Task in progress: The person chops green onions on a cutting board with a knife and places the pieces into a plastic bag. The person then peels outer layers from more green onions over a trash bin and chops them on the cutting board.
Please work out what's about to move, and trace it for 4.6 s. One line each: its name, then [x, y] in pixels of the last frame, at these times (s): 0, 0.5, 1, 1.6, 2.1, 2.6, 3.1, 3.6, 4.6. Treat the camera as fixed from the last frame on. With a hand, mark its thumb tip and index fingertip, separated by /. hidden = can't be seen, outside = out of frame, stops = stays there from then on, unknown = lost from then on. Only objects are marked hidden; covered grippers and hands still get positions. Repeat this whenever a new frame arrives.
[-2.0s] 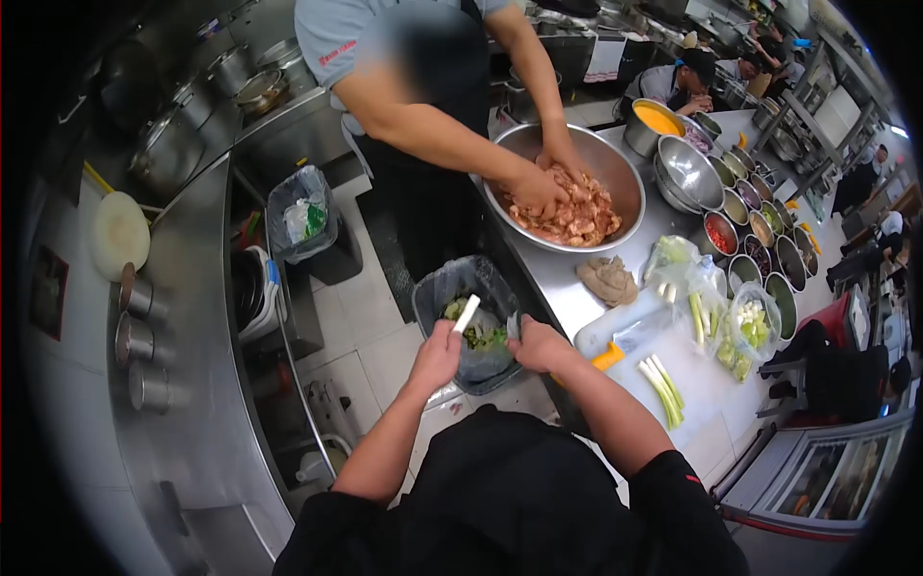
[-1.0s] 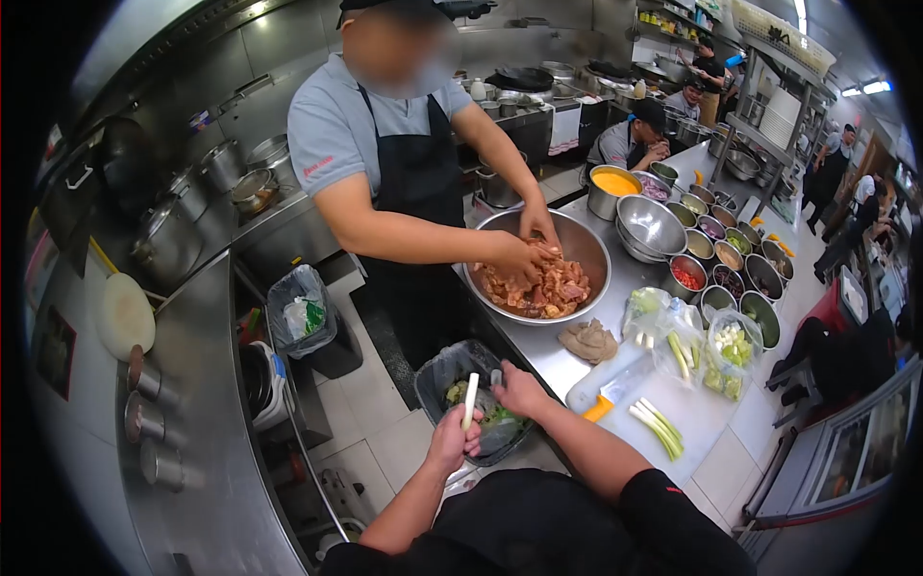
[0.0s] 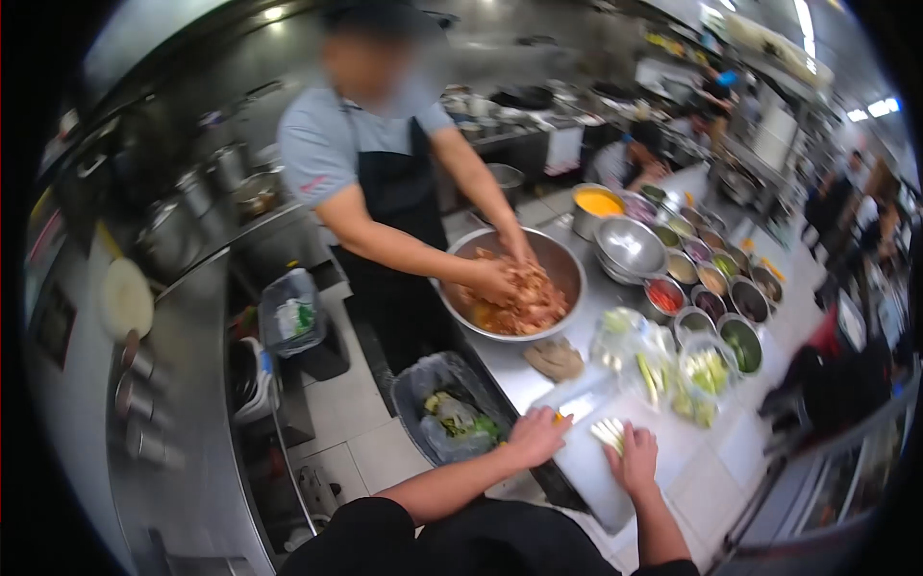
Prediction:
left hand: [559, 445]/[568, 418] [454, 446]/[455, 449] [430, 485]/[457, 500] [462, 495]/[468, 511] [477, 516]/[467, 525] [475, 529]/[473, 529] [480, 539]/[477, 545] [444, 501]/[446, 497] [537, 462]/[553, 427]
right hand: [606, 451]/[628, 422] [616, 439]/[637, 418] [637, 415]/[634, 417] [634, 418]/[632, 421] [632, 420]/[630, 433] [629, 426]/[630, 426] [622, 437]/[633, 421] [635, 430]/[640, 423] [545, 543]/[547, 545]

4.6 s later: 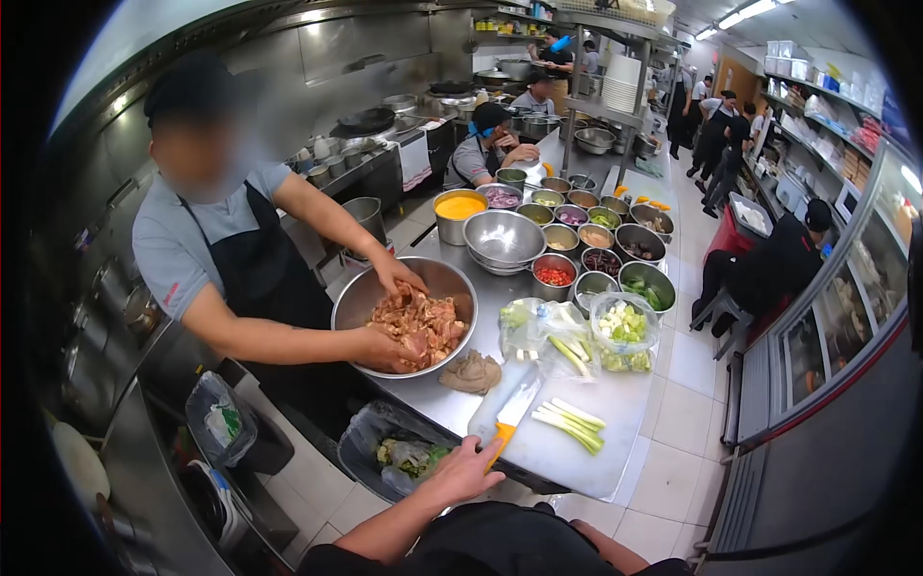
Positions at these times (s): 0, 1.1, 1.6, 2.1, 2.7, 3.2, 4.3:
yellow-handled knife: [508, 420] [507, 420] [509, 426] [510, 450] [503, 444] [510, 450] [532, 441]
left hand: [501, 476]/[499, 439] [501, 476]/[500, 441] [492, 462]/[494, 433] [494, 481]/[494, 459] [489, 471]/[479, 466] [497, 473]/[494, 460] [507, 482]/[522, 446]
right hand: [555, 534]/[558, 533] [572, 538]/[573, 536] [554, 431]/[568, 400] [555, 439]/[572, 409] [557, 440]/[563, 418] [554, 439]/[555, 416] [561, 438]/[562, 417]

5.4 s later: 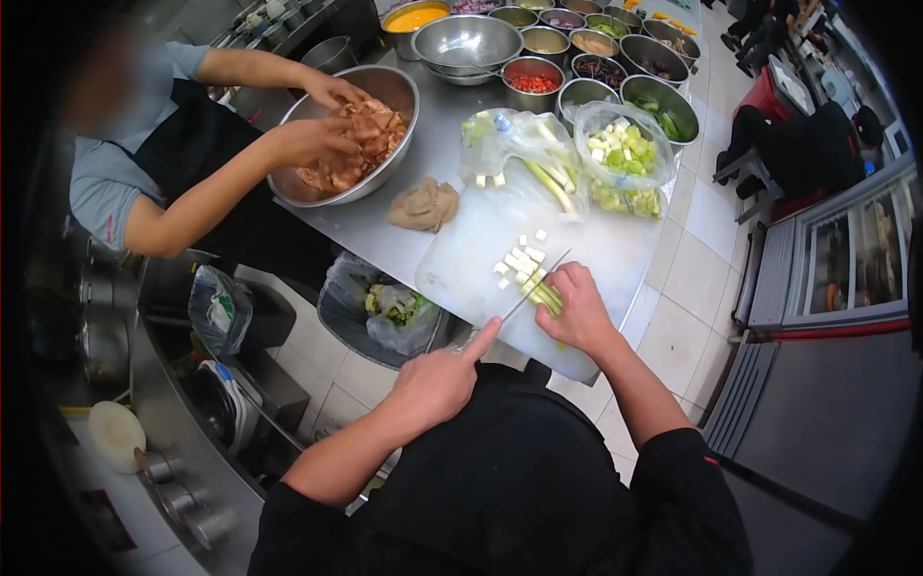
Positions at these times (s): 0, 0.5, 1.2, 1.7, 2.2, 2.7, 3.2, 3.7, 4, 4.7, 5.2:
yellow-handled knife: [512, 311] [524, 312] [548, 301] [560, 305] [555, 330] [563, 334] [520, 310] [440, 312] [483, 321] [485, 345] [552, 246]
bunch of trimmed green onions: [538, 287] [541, 285] [545, 282] [544, 282] [548, 287] [550, 287] [545, 282] [539, 278] [542, 267] [542, 246] [608, 147]
left hand: [469, 365]/[495, 314] [481, 367]/[507, 316] [506, 351]/[530, 305] [518, 354]/[545, 306] [503, 383]/[530, 339] [507, 386]/[539, 344] [488, 358]/[505, 326] [418, 375]/[415, 339] [460, 373]/[458, 340] [469, 361]/[482, 354] [534, 256]/[546, 260]
right hand: [546, 305]/[549, 280] [554, 309]/[560, 287] [561, 317]/[568, 293] [569, 320]/[577, 302] [565, 339]/[574, 321] [571, 344]/[579, 331] [542, 353]/[568, 306] [527, 343]/[566, 271] [502, 301]/[535, 249] [524, 253]/[527, 249] [595, 128]/[597, 124]

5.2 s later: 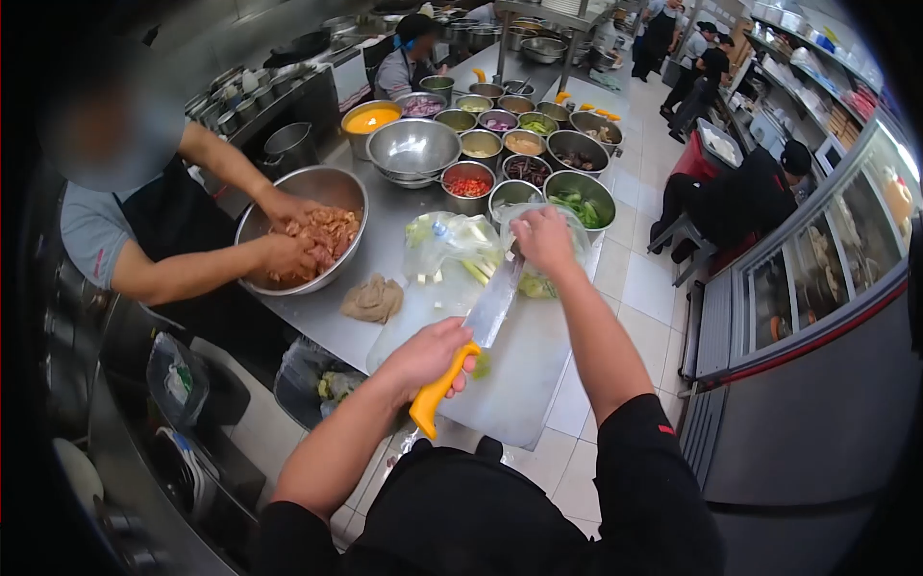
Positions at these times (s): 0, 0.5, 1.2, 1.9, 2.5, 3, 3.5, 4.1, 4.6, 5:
yellow-handled knife: [479, 331] [390, 401] [402, 397] [462, 384] [403, 371] hidden hidden hidden [417, 366] [390, 385]
plastic bag of green onion stalks: [460, 256] [460, 256] [460, 256] [460, 256] [460, 256] [460, 256] [460, 256] [460, 256] [456, 244] [471, 238]
left hand: [464, 340]/[475, 343] [376, 430]/[382, 416] [389, 423]/[390, 410] [454, 402]/[455, 399] [403, 412]/[398, 386] [510, 232]/[491, 230] [524, 206]/[516, 208] [486, 329]/[471, 300] [416, 400]/[417, 371] [365, 429]/[372, 398]
right hand: [517, 228]/[520, 223] [507, 348]/[519, 313] [445, 357]/[472, 305] [497, 292]/[497, 284] [563, 216]/[573, 214] [581, 250]/[583, 248] [592, 218]/[599, 211] [566, 232]/[565, 230] [418, 278]/[445, 269] [448, 264]/[466, 254]

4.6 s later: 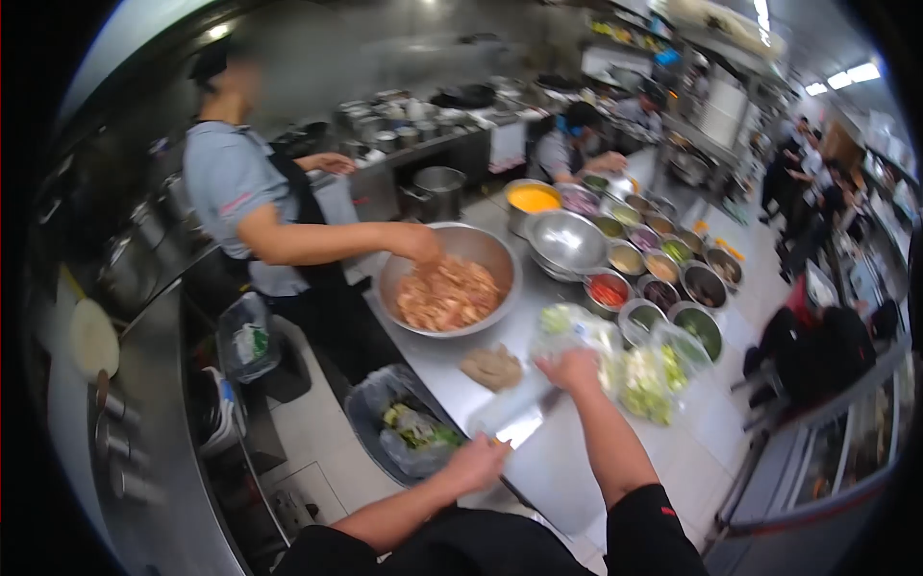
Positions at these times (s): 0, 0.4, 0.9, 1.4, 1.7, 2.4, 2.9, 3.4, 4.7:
yellow-handled knife: [505, 436] [473, 443] [480, 421] [515, 393] [512, 396] [503, 402] stops
handful of green onion stalks: hidden hidden hidden [595, 383] [601, 391] [567, 442] [533, 424] [505, 429] [356, 402]
left hand: [497, 466]/[509, 442] [442, 473]/[461, 450] [450, 456]/[463, 433] [525, 422]/[535, 395] [575, 358]/[580, 358] [565, 435]/[565, 411] [537, 438]/[534, 425] [508, 439]/[511, 425] [368, 423]/[360, 409]
right hand: [542, 364]/[567, 363] [566, 358]/[584, 354] [571, 361]/[577, 362] [579, 355]/[595, 352] [592, 368]/[601, 356] [590, 444]/[579, 423] [589, 439]/[593, 426] [567, 433]/[563, 421] [369, 387]/[374, 377]

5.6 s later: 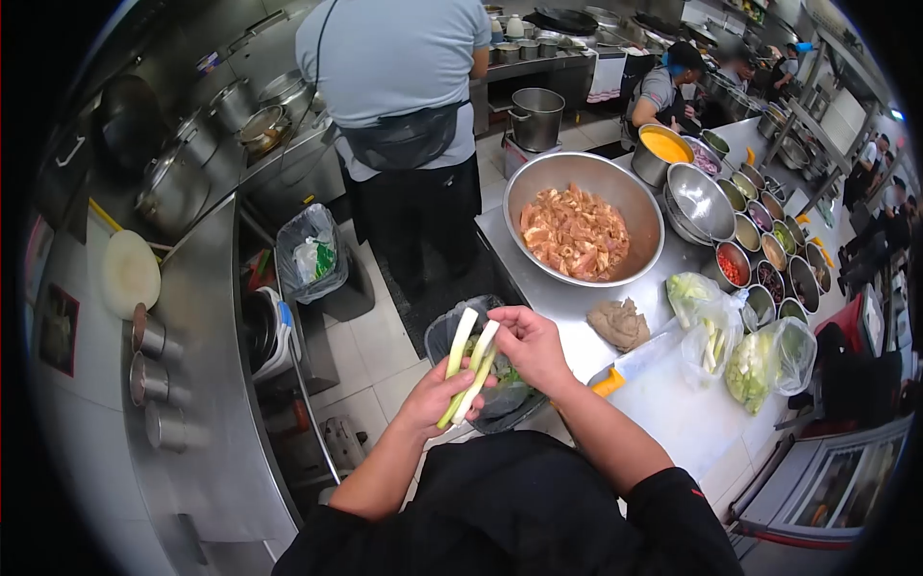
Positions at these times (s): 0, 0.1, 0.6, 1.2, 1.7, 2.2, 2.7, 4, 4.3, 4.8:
handful of green onion stalks: [464, 369] [464, 372] [432, 367] [461, 350] [486, 346] [610, 389] [671, 431] [691, 420] stops
single green onion stalk: hidden hidden hidden hidden hidden hidden hidden [643, 443] [648, 422] [514, 387]
left hand: [471, 372]/[478, 360] [468, 377]/[479, 366] [449, 377]/[446, 370] [474, 377]/[463, 355] [471, 357]/[468, 332] [559, 398]/[570, 370] [652, 411]/[660, 398] [660, 421]/[665, 405] [650, 431]/[650, 407] [517, 405]/[507, 388]
right hand: [495, 327]/[490, 314] [490, 328]/[487, 312] [504, 323]/[508, 311] [479, 321]/[478, 312] [491, 316]/[478, 316] [586, 398]/[582, 371] [667, 428]/[675, 418] [683, 429]/[697, 413] [658, 425]/[660, 411] [533, 364]/[525, 343]

